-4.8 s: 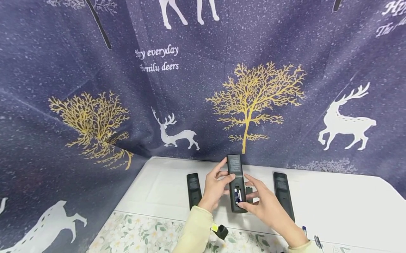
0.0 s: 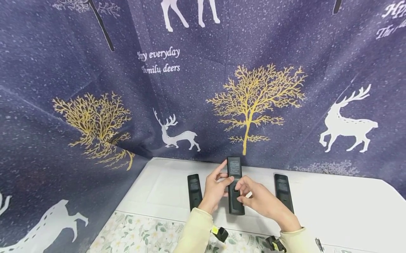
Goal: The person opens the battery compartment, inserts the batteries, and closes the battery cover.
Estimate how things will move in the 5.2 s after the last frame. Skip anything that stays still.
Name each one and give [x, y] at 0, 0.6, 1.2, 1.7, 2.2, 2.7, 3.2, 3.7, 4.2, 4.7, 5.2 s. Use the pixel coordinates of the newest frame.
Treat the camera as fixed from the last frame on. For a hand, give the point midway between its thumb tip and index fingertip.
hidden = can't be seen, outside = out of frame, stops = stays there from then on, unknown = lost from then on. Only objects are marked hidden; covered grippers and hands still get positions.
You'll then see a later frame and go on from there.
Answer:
black square-ended remote: [235, 185] [235, 185] [236, 185] [237, 186] [239, 191] [239, 196] stops
small black battery cover: [237, 199] [237, 198] [237, 199] [238, 200] [239, 205] [239, 210] stops
left hand: [229, 169] [229, 168] [230, 168] [231, 170] [233, 176] [233, 182] [234, 186] [233, 186] [233, 189] [233, 186] [243, 178]
right hand: [237, 195] [237, 187] [239, 178] [241, 178] [242, 183] [242, 188] [241, 193] [239, 193] [239, 193] [241, 193] [256, 192]

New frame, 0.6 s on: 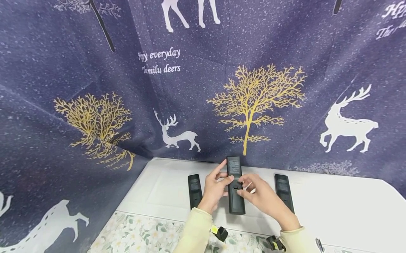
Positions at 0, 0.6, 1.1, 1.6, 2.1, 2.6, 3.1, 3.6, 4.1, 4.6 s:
black square-ended remote: [235, 185] [237, 185] [238, 186] [239, 191] [239, 196] stops
small black battery cover: [237, 198] [237, 199] [238, 200] [240, 205] [240, 210] stops
left hand: [229, 168] [230, 169] [231, 170] [233, 176] [234, 182] [235, 186] [233, 186] [234, 189] [233, 186] [244, 178]
right hand: [238, 187] [240, 178] [241, 178] [242, 183] [242, 188] [241, 193] [240, 193] [239, 193] [241, 193] [257, 192]

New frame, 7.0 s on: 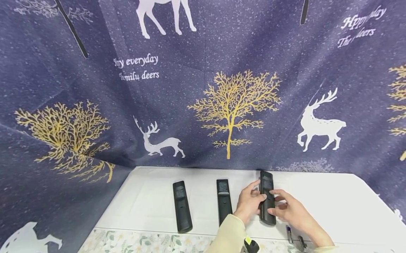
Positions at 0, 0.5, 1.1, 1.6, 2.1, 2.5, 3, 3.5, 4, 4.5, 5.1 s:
black rounded remote: [267, 197] [266, 192] [266, 190] [266, 189] [264, 188] stops
black battery cover with tab: [269, 209] [269, 204] [268, 202] [269, 201] [268, 201] [270, 199] [282, 197] [288, 206] [290, 210] stops
left hand: [264, 189] [263, 184] [263, 182] [262, 182] [261, 180] [259, 179] [259, 179] stops
right hand: [269, 202] [268, 203] [267, 203] [268, 203] [268, 198] [270, 195] [284, 191] [291, 201] [292, 205] [290, 206] [289, 203]

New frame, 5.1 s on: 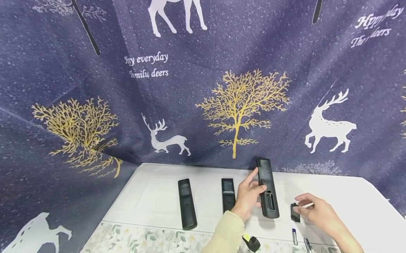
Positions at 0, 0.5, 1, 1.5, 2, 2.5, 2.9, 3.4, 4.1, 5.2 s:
blue and silver battery: [295, 237] [295, 237] [295, 237] [294, 235] [294, 234] [293, 230] [292, 221] [291, 214] [286, 203] [269, 202]
right hand: [295, 205] [293, 214] [289, 231] [289, 238] [291, 238] [290, 235] [290, 223] [289, 212] [285, 201] [269, 197]

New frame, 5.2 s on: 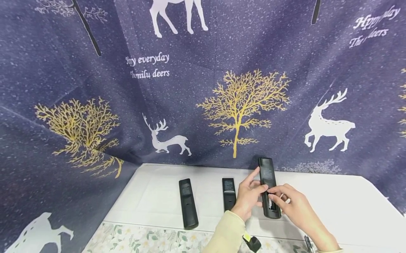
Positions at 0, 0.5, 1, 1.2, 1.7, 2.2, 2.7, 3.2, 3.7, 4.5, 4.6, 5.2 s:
right hand: [270, 196] [276, 181] [274, 183] [274, 184] [274, 184] [274, 184] [275, 187] [274, 185] [285, 187] [300, 214] [301, 218] [303, 239]

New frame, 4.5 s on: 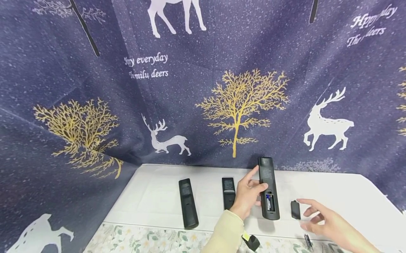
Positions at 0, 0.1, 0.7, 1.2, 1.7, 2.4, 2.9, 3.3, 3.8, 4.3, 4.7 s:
blue and silver battery: [309, 242] [309, 242] [309, 242] [308, 240] [307, 235] [288, 207] [274, 201] stops
right hand: [300, 213] [301, 217] [302, 238] [307, 242] [305, 230] [286, 203] [273, 200] [271, 203] [268, 207] [274, 192] [275, 190]

